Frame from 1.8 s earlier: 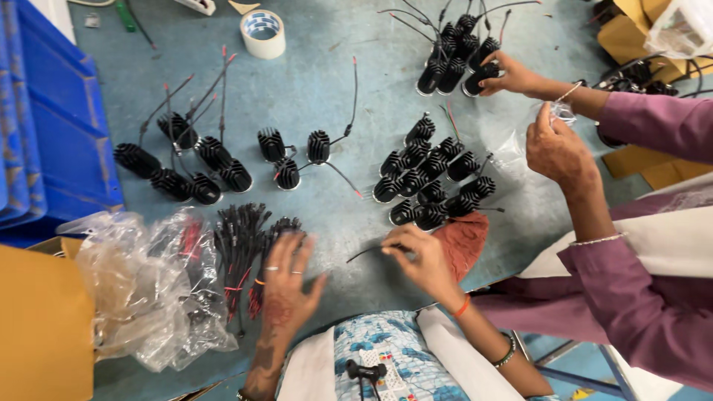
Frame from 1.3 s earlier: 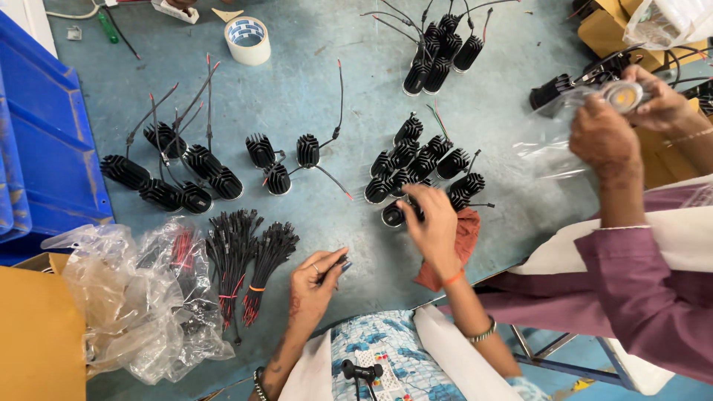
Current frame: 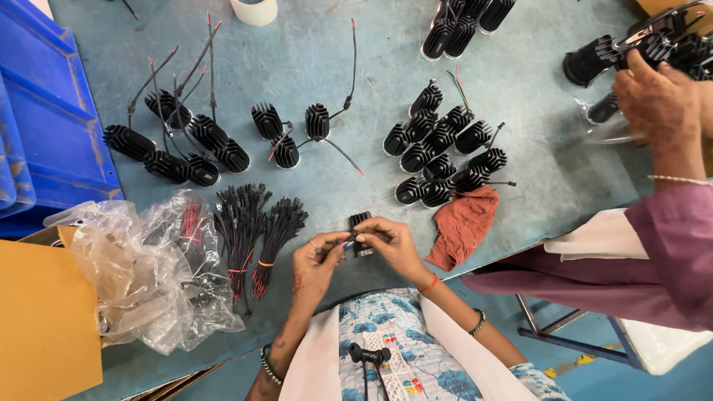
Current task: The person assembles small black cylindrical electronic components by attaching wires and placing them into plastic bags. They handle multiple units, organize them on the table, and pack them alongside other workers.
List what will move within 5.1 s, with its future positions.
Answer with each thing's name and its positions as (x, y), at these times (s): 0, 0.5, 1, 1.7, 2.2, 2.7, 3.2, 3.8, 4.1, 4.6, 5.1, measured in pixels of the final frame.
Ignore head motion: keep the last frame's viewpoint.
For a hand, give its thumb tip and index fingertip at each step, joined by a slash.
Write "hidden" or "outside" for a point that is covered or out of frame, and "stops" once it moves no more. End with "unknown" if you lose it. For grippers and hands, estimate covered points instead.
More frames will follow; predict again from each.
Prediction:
black finned cylindrical light unit: (361, 234) (356, 230) (357, 231) (350, 240) (356, 242) (334, 192) (316, 165) stops
black connector wire with red tip: (332, 246) (324, 252) (324, 258) (327, 259) (331, 254) (327, 249) (338, 228) stops
black connector wire with red tip: hidden hidden hidden hidden hidden hidden hidden (304, 234) (319, 234) (369, 244) (340, 245)
left hand: (344, 248)/(347, 235) (331, 251)/(336, 240) (332, 254)/(337, 243) (334, 255)/(339, 245) (339, 252)/(342, 242) (324, 258)/(328, 236) (269, 255)/(257, 233) (289, 244)/(272, 222) (300, 249)/(273, 219) (313, 241)/(315, 224) (351, 250)/(354, 231)
right hand: (362, 237)/(356, 228) (356, 246)/(351, 238) (356, 252)/(351, 245) (352, 251)/(348, 246) (360, 268)/(349, 219) (325, 208)/(336, 177) (322, 199)/(335, 177) (325, 230)/(323, 224) (352, 226)/(350, 219) (410, 238)/(407, 230) (441, 199)/(446, 185)

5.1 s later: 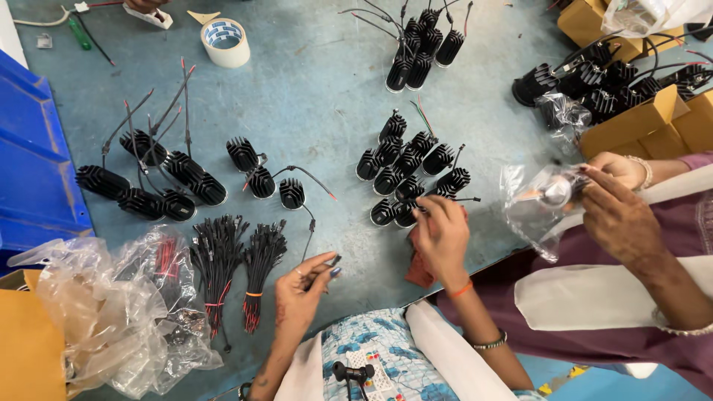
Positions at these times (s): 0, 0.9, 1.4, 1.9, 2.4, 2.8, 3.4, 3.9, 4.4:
black finned cylindrical light unit: (383, 212) (355, 258) (360, 267) (368, 264) (369, 265) (364, 260) (363, 260) (362, 271) (369, 265)
black connector wire with red tip: (321, 270) (332, 270) (339, 273) (332, 271) (333, 272) (328, 279) (328, 281) (332, 280) (342, 283)
left hand: (331, 273)/(333, 254) (344, 269)/(349, 259) (355, 269)/(358, 262) (343, 269)/(345, 260) (342, 272)/(345, 262) (340, 279)/(343, 267) (338, 282)/(343, 273) (345, 280)/(348, 271) (355, 278)/(359, 271)
right hand: (413, 216)/(416, 202) (370, 262)/(368, 252) (362, 254)/(358, 247) (365, 260)/(357, 251) (360, 265)/(355, 257) (362, 274)/(356, 262) (360, 280)/(353, 269) (363, 276)/(359, 267) (372, 279)/(369, 270)

